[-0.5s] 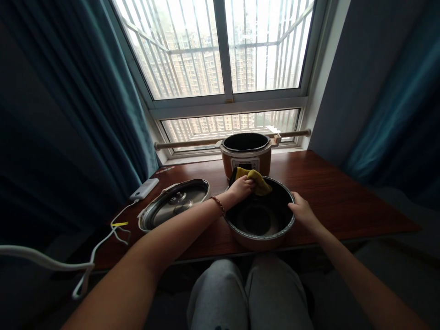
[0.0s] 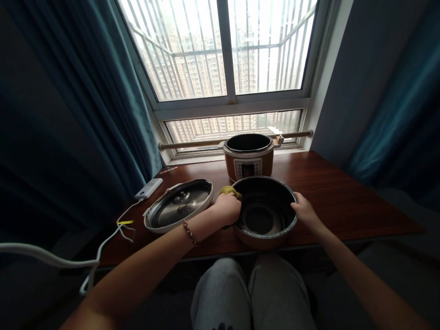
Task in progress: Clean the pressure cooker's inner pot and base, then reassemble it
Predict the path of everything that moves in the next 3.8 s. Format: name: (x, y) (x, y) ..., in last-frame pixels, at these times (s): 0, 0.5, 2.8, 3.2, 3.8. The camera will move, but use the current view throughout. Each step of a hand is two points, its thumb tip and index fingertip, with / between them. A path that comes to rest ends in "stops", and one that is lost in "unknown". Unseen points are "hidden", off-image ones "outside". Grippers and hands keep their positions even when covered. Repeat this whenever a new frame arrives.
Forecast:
yellow cleaning cloth: (231, 192) (235, 222) (247, 195) (271, 212) hidden
left hand: (238, 211)/(234, 216) (274, 234)/(263, 235) (228, 209)/(226, 208) stops
right hand: (293, 204)/(288, 194) (292, 204)/(288, 194) (261, 197)/(259, 202) (281, 220)/(279, 220) (251, 231)/(262, 239)

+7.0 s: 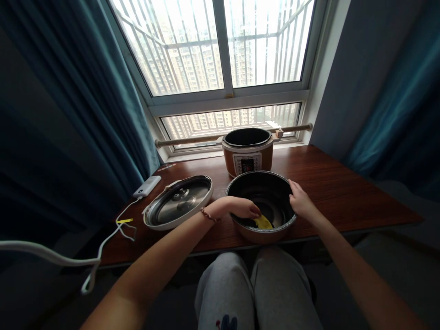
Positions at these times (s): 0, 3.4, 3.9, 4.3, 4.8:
yellow cleaning cloth: (263, 222) (262, 202) (259, 198) (268, 216) (272, 214)
left hand: (256, 219)/(262, 221) (228, 206)/(226, 194) (228, 206)/(226, 194) (228, 205)/(226, 194) (238, 200)/(238, 188)
right hand: (291, 194)/(288, 180) (264, 210)/(261, 206) (262, 210)/(257, 203) (266, 211)/(269, 207) (282, 180)/(276, 176)

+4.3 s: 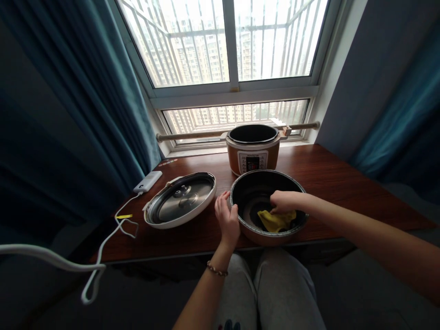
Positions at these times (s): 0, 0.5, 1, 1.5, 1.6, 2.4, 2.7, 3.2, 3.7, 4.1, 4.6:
yellow cleaning cloth: (276, 219) (280, 217) (284, 213) (260, 223) (260, 222) (252, 206) (247, 196) (254, 214) (266, 226) (256, 230) (290, 233)
left hand: (233, 205)/(231, 194) (244, 201)/(245, 188) (276, 225)/(288, 224) (269, 221)/(261, 217) (266, 228)/(259, 222) unknown
right hand: (272, 212)/(275, 209) (290, 180)/(283, 176) (289, 181)/(284, 175) (289, 182)/(284, 176) (289, 182)/(285, 176) (290, 182)/(285, 175) (291, 184)/(285, 175) (291, 184)/(286, 174) (281, 181)/(275, 173) (249, 218)/(251, 228) (288, 225)/(292, 232)

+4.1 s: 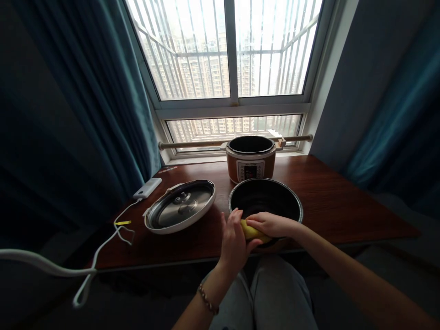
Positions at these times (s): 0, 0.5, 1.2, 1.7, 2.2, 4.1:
yellow cleaning cloth: (253, 232) (283, 235) (264, 184) (265, 191) (290, 202) (297, 227)
left hand: (263, 241)/(244, 212) (252, 232)/(251, 229) (248, 229)/(251, 231) (247, 229)/(251, 231) (249, 229)/(252, 230) (267, 213)/(262, 226)
right hand: (246, 222)/(248, 232) (282, 229)/(286, 235) (263, 189)/(263, 194) (270, 192)/(270, 194) (303, 204)/(295, 201) (297, 217)/(288, 208)

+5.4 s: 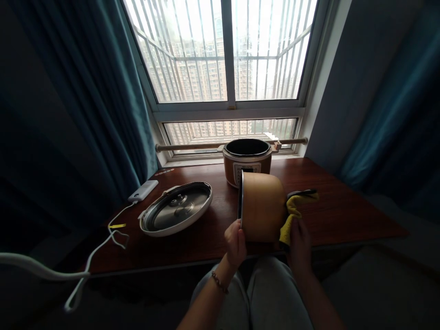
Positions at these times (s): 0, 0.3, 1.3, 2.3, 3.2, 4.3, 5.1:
gold inner pot with black interior: (262, 207) (260, 209) (261, 214) stops
yellow cleaning cloth: (294, 214) (278, 201) (283, 199) (282, 198) (273, 198) (276, 197) (283, 203)
left hand: (242, 232)/(247, 229) (244, 237)/(252, 233) (244, 258)/(252, 242) (247, 250)/(254, 240) (247, 261)/(256, 248) (250, 266)/(259, 253) (248, 264)/(256, 249)
right hand: (293, 220)/(287, 213) (269, 214)/(267, 199) (285, 210)/(282, 197) (281, 207)/(278, 196) (270, 211)/(265, 200) (276, 205)/(271, 194) (288, 215)/(284, 204)

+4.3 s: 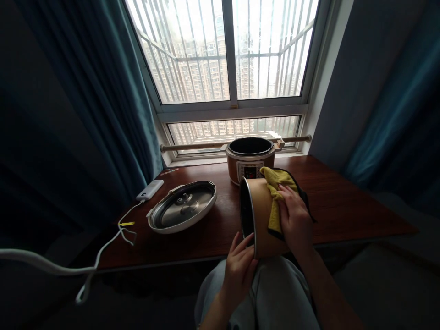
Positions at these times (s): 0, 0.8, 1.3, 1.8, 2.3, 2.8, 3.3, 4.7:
gold inner pot with black interior: (265, 217) (263, 214) (264, 214) (263, 214) (265, 214) (263, 215) (263, 214) (255, 216)
yellow cleaning cloth: (280, 194) (286, 200) (287, 200) (284, 196) (289, 201) (265, 193) (285, 195) (264, 189)
left hand: (255, 261)/(264, 249) (253, 260)/(260, 246) (256, 251)/(263, 239) (255, 256)/(262, 244) (255, 257)/(259, 241) (251, 257)/(258, 243) (255, 261)/(259, 244) (291, 262)/(292, 244)
right hand: (280, 202)/(275, 192) (292, 212)/(287, 201) (287, 215)/(284, 203) (283, 206)/(280, 196) (293, 214)/(290, 203) (265, 202)/(260, 193) (292, 202)/(288, 192) (271, 203)/(261, 185)

